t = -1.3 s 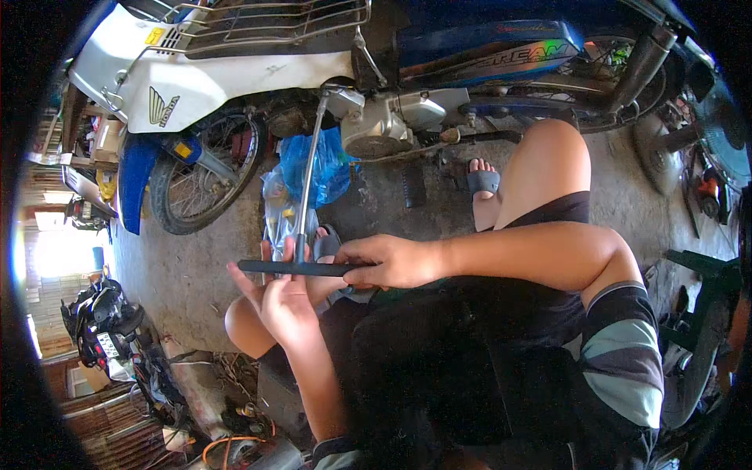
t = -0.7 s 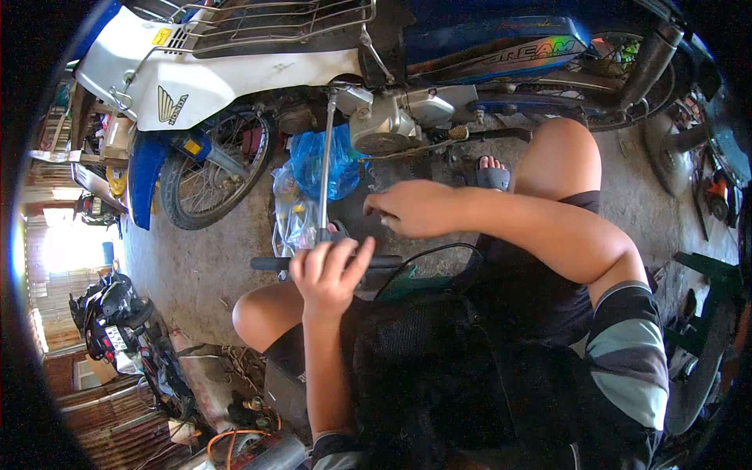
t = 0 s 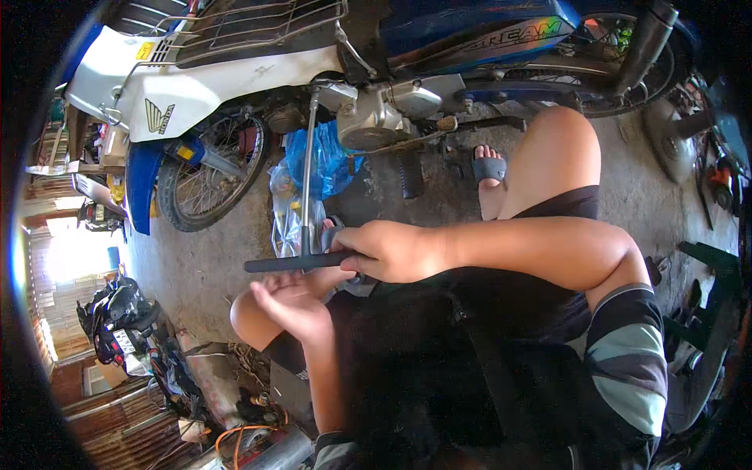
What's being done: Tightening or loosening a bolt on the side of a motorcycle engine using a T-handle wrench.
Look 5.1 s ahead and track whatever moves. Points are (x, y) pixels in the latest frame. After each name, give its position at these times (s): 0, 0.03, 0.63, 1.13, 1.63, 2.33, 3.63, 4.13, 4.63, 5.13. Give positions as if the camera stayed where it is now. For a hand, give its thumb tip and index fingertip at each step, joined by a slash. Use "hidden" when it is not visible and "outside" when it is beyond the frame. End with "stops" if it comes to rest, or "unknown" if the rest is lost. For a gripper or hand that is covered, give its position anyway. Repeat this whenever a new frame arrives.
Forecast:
T-handle wrench with black grip: (307, 190) (307, 190) (316, 186) (313, 186) (313, 185) (323, 184) (331, 186) (309, 190) (324, 185) (323, 187)
left hand: (259, 291)/(255, 277) (267, 284)/(265, 269) (343, 264)/(341, 240) (295, 266)/(276, 263) (325, 253)/(308, 225) (340, 258)/(328, 219) (346, 244)/(339, 224) (356, 252)/(365, 234) (390, 243)/(385, 213) (383, 239)/(380, 216)
right hand: (349, 271)/(347, 255) (349, 271)/(347, 255) (385, 271)/(373, 250) (358, 271)/(363, 270) (366, 271)/(349, 252) (354, 260)/(353, 243) (367, 265)/(356, 253) (341, 217)/(340, 204) (317, 264)/(295, 239) (289, 274)/(275, 258)

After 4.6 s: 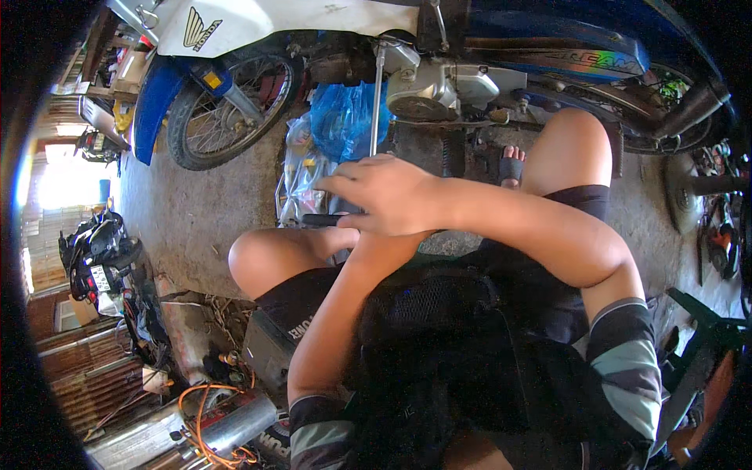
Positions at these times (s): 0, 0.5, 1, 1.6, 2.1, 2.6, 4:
T-handle wrench with black grip: (374, 141) (368, 144) (350, 147) (347, 149) (363, 144) (369, 141) (355, 139)
left hand: (425, 218)/(428, 186) (413, 213)/(415, 189) (394, 221)/(390, 203) (329, 215)/(346, 196) (350, 216)/(348, 194) (368, 219)/(363, 178) (350, 215)/(271, 200)
right hand: (350, 224)/(329, 191) (313, 230)/(299, 208) (362, 221)/(346, 222) (387, 230)/(392, 224) (383, 236)/(370, 233) (377, 238)/(373, 231) (340, 160)/(349, 167)

